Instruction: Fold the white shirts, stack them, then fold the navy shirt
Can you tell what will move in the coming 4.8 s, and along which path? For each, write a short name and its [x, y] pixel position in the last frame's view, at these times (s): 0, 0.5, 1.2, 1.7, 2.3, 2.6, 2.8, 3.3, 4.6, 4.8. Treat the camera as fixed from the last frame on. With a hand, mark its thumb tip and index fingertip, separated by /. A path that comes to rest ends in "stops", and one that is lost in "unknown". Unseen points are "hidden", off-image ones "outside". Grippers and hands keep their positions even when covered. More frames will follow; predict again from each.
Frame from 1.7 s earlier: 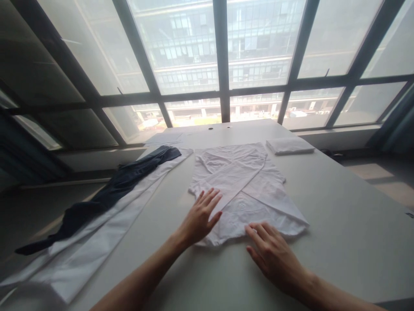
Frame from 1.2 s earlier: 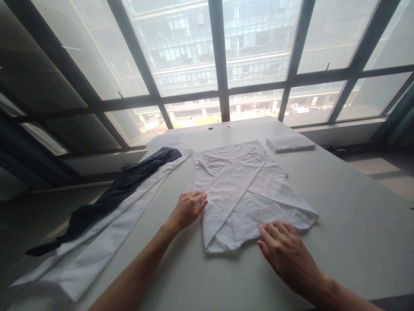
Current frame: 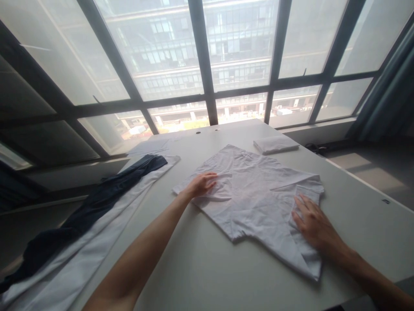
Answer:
white long-sleeved shirt: [252, 194] [245, 195] [228, 196] stops
left hand: [215, 182]/[219, 178] [205, 193]/[208, 181] [194, 216]/[191, 202] stops
right hand: [294, 213]/[293, 198] [291, 209]/[287, 195] [270, 185]/[263, 178] [282, 177]/[275, 168] [278, 181]/[271, 171] [277, 184]/[269, 176] [277, 184]/[268, 177] [275, 187]/[268, 179] stops

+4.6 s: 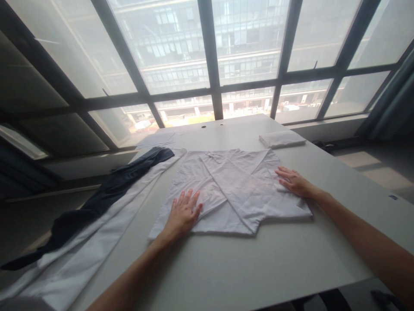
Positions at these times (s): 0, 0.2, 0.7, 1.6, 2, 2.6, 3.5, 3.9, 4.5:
left hand: [200, 204]/[198, 194] [200, 204]/[198, 192] [202, 207]/[202, 195] [202, 207]/[202, 195] [202, 208]/[202, 196] [211, 217]/[214, 202] [189, 206]/[194, 201] [190, 214]/[192, 214] [185, 215]/[191, 207]

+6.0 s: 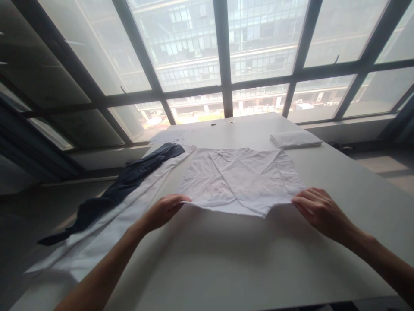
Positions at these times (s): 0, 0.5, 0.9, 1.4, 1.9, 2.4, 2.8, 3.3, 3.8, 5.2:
white long-sleeved shirt: [239, 182] [238, 175] stops
left hand: [185, 204]/[190, 204] [190, 177]/[188, 177] [190, 177]/[187, 180] [188, 174]/[186, 175] [220, 194]/[220, 182] [224, 202]/[229, 187] [230, 211]/[231, 191] [230, 212]/[229, 192] [231, 212]/[229, 192] [218, 195]/[219, 184]
right hand: [296, 204]/[293, 207] [285, 179]/[286, 185] [281, 180]/[285, 186] [283, 179]/[285, 183] [283, 179]/[284, 183] [250, 217]/[239, 197] [252, 210]/[244, 191] [274, 199]/[267, 183] [293, 190]/[293, 171] [240, 205]/[234, 190]

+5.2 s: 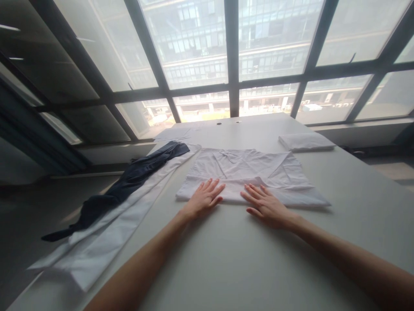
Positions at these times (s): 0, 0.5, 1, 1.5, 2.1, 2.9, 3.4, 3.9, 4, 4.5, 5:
white long-sleeved shirt: [246, 177] [246, 177] [246, 177] [246, 177] [246, 177] [245, 188] [246, 188] [246, 188] [249, 188] [253, 199] [249, 202]
left hand: [224, 198]/[225, 186] [219, 194]/[217, 179] [226, 202]/[228, 188] [225, 202]/[227, 188] [225, 202]/[227, 188] [239, 222]/[234, 202] [246, 217]/[248, 197] [230, 213]/[224, 192] [217, 211]/[210, 193] [192, 234]/[186, 212] [205, 184]/[203, 172]
right hand: [247, 210]/[241, 194] [247, 210]/[241, 193] [247, 203]/[243, 187] [251, 193]/[257, 176] [246, 205]/[245, 188] [252, 201]/[253, 204] [248, 210]/[246, 191] [250, 207]/[252, 187] unknown

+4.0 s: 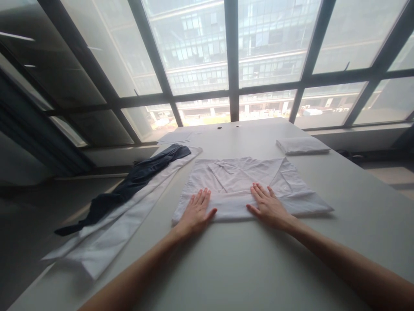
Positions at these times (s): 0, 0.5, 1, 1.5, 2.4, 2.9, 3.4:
white long-sleeved shirt: [246, 187] [250, 198] [246, 202] [245, 203] stops
left hand: [216, 210]/[210, 193] [193, 232]/[187, 211] [205, 185]/[204, 173] [202, 166]/[202, 166] [191, 192]/[192, 192] [189, 200]/[193, 202] [189, 201]/[192, 203]

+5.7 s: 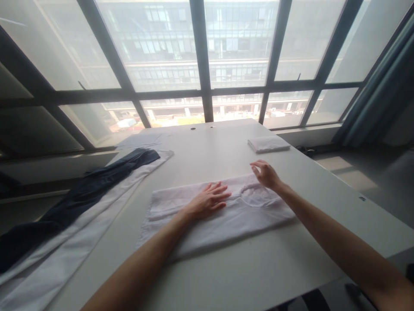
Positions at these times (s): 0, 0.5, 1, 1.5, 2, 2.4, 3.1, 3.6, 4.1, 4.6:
white long-sleeved shirt: [221, 213] [221, 213] [221, 213] [221, 213] [221, 213] [221, 213] [221, 213] [221, 213] [211, 216] [204, 218]
left hand: [225, 203]/[231, 196] [226, 207]/[232, 198] [224, 200]/[229, 192] [197, 196]/[194, 185] [165, 191]/[162, 184] [234, 193]/[229, 183] [236, 200]/[236, 189] [239, 202]/[244, 192] [238, 203]/[246, 197] [238, 204]/[246, 196]
right hand: [252, 168]/[247, 166] [249, 177]/[251, 169] [250, 171]/[249, 165] [243, 182]/[240, 174] [243, 182]/[241, 175] [243, 183]/[240, 175] [263, 173]/[264, 168] [281, 178]/[284, 183] [276, 183]/[280, 188] [275, 181]/[272, 177]

